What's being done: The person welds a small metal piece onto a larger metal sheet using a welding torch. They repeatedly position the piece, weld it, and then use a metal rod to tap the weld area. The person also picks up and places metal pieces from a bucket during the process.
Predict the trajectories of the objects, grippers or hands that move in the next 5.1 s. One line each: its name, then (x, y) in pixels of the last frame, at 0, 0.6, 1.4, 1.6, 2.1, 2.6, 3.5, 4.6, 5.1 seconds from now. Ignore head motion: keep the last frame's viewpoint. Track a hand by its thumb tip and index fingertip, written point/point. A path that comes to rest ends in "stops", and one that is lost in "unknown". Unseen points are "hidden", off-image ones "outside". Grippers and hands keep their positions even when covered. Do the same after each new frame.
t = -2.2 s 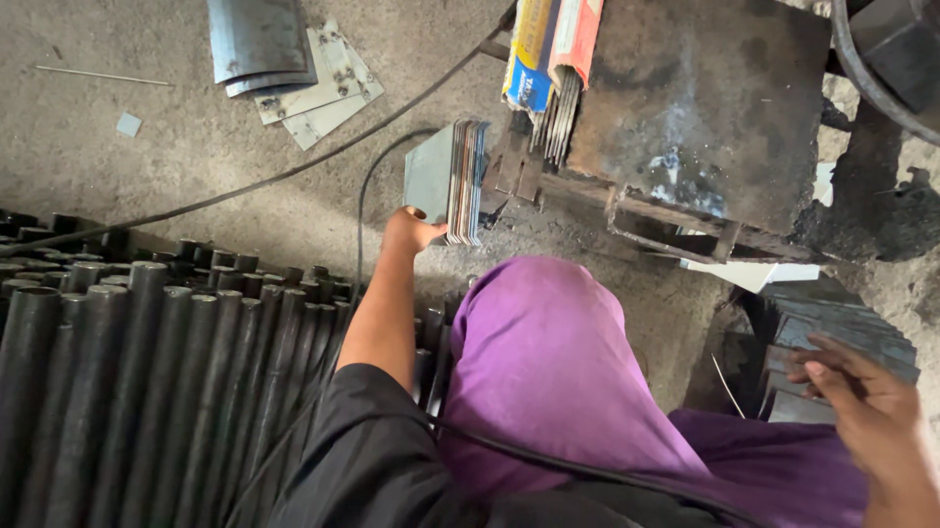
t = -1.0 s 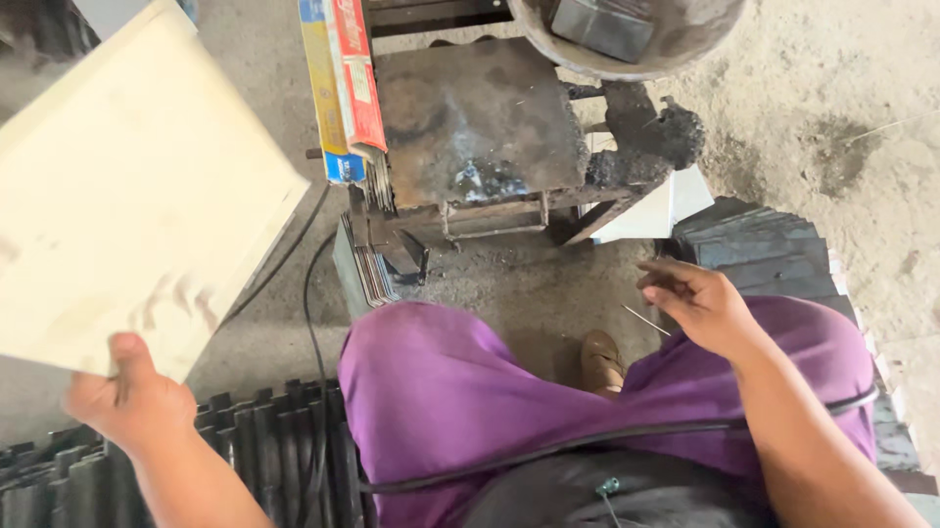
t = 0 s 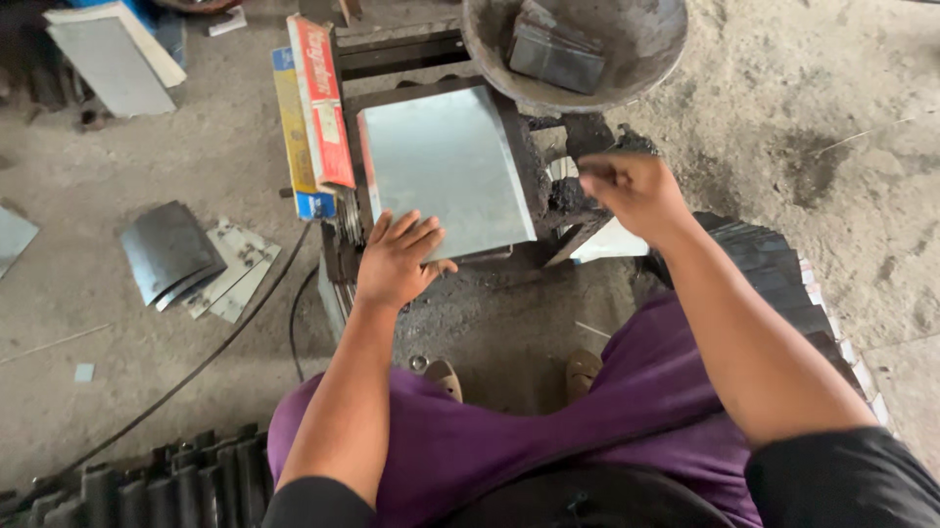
small dark bent metal strip: hidden (550, 50) (550, 49) (542, 173) (539, 281) (475, 247) (470, 246) stops
left hand: (453, 269)/(438, 231) (450, 267)/(431, 238) (440, 263)/(426, 244) (459, 267)/(462, 255) (519, 313)/(525, 299) (479, 277)/(474, 268) (470, 276)/(459, 260) (464, 277)/(460, 267) (465, 274)/(453, 260)
right hand: (587, 181)/(585, 161) (566, 91)/(587, 61) (606, 64)/(604, 64) (618, 145)/(603, 144) (665, 297)/(661, 254) (857, 349)/(863, 328) (557, 237)/(557, 232) (545, 237)/(555, 231) (785, 237)/(781, 229)

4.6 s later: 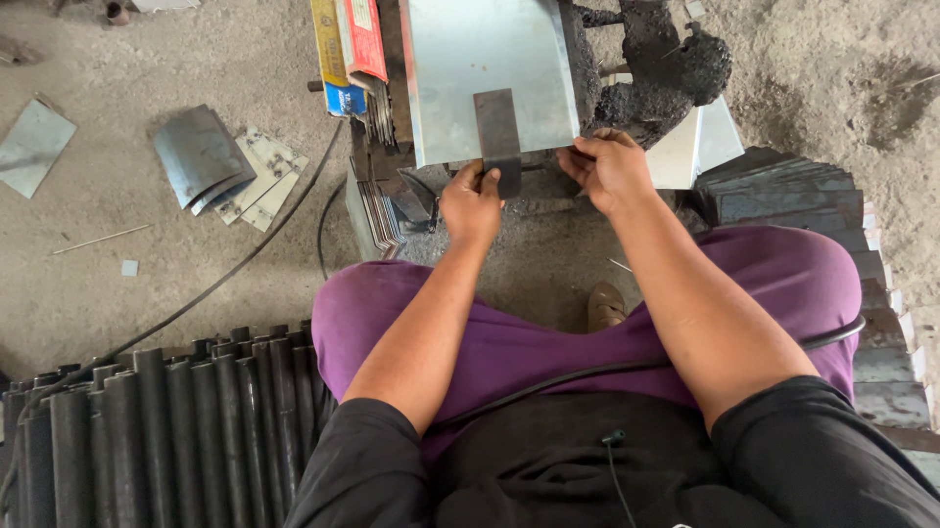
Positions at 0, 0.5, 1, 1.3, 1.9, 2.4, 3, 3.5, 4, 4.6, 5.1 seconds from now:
welding electrode holder with rod: hidden hidden hidden hidden hidden (876, 153) (686, 201) (690, 200) (652, 211) (680, 204) (679, 199)
right hand: (582, 138)/(592, 133) (837, 147)/(833, 141) (834, 304)/(830, 318) (817, 296)/(822, 303) outside (825, 163)/(905, 122) (632, 238)/(698, 186) (634, 239)/(703, 186) (612, 251)/(671, 186) (623, 242)/(693, 183) (622, 239)/(686, 181)

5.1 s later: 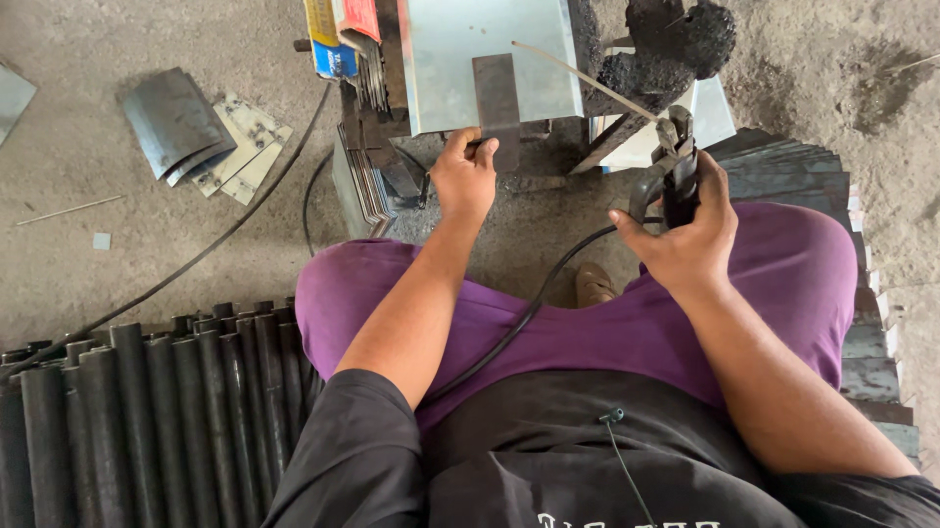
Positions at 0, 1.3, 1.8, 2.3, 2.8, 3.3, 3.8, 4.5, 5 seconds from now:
welding electrode holder with rod: (676, 172) (655, 187) (657, 182) (657, 180) (647, 189) (637, 201) (688, 167) (700, 155) (704, 154)
right hand: (617, 212)/(684, 153) (606, 227)/(674, 160) (607, 223)/(675, 159) (607, 224)/(675, 158) (608, 232)/(661, 167) (608, 234)/(652, 171) (627, 212)/(688, 152) (641, 200)/(684, 156) (649, 200)/(689, 150)

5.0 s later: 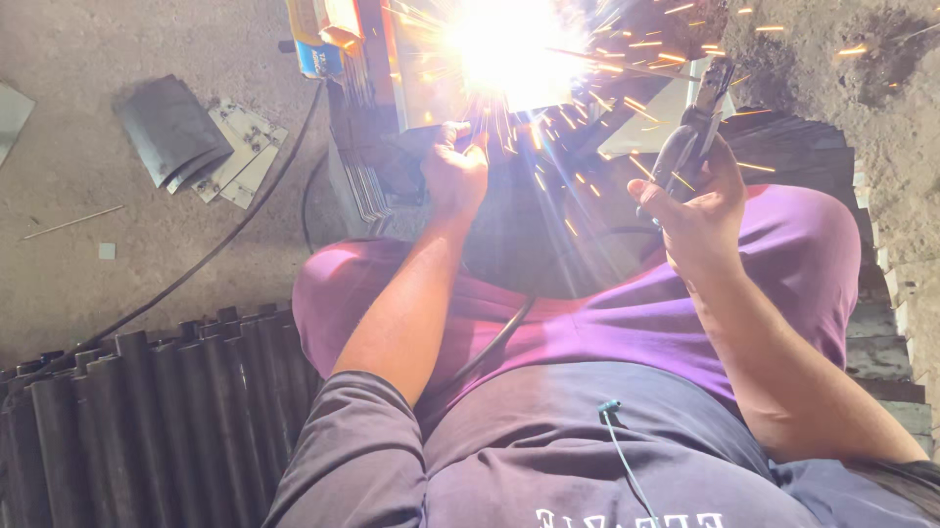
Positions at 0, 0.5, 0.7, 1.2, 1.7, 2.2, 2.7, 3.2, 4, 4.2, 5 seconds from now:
small dark bent metal strip: (485, 103) (486, 101) (485, 100) (486, 100) (481, 97) (488, 105) (495, 98) (496, 97) (497, 97) (498, 99) (517, 89)
welding electrode holder with rod: (693, 135) (694, 134) (694, 132) (694, 132) (759, 117) (598, 198) (456, 275) (443, 266) (446, 266) (438, 269) (588, 124)
left hand: (482, 133)/(466, 125) (484, 134)/(466, 126) (484, 134)/(467, 126) (483, 132)/(471, 126) (481, 131)/(467, 127) (486, 154)/(475, 168) (499, 156)/(491, 169) (513, 155)/(500, 165) (514, 158)/(501, 175) (515, 156)/(502, 186) (523, 149)/(499, 174)
right hand: (639, 185)/(678, 132) (635, 184)/(674, 138) (636, 184)/(675, 139) (636, 183)/(673, 140) (688, 153)/(735, 120) (601, 248)/(633, 188) (496, 310)/(482, 274) (485, 302)/(471, 264) (488, 301)/(473, 268) (480, 302)/(465, 270) (560, 203)/(591, 141)

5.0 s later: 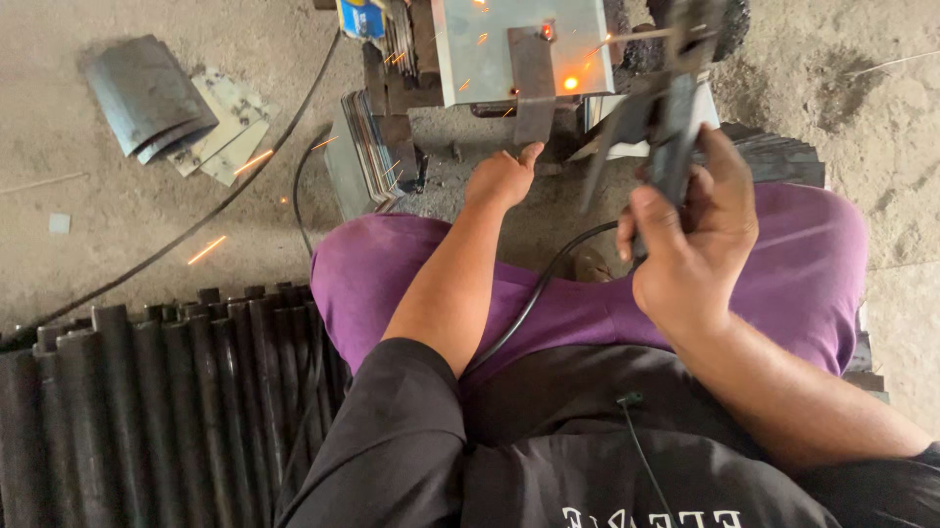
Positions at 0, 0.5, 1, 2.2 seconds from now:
welding electrode holder with rod: (670, 125) (498, 247) (498, 244) (508, 237)
left hand: (535, 146)/(504, 169) (535, 142)/(502, 171) (536, 142)/(504, 169) (530, 157)/(525, 147)
right hand: (629, 203)/(667, 143) (528, 279)/(521, 241) (528, 277)/(523, 237) (550, 272)/(543, 251)

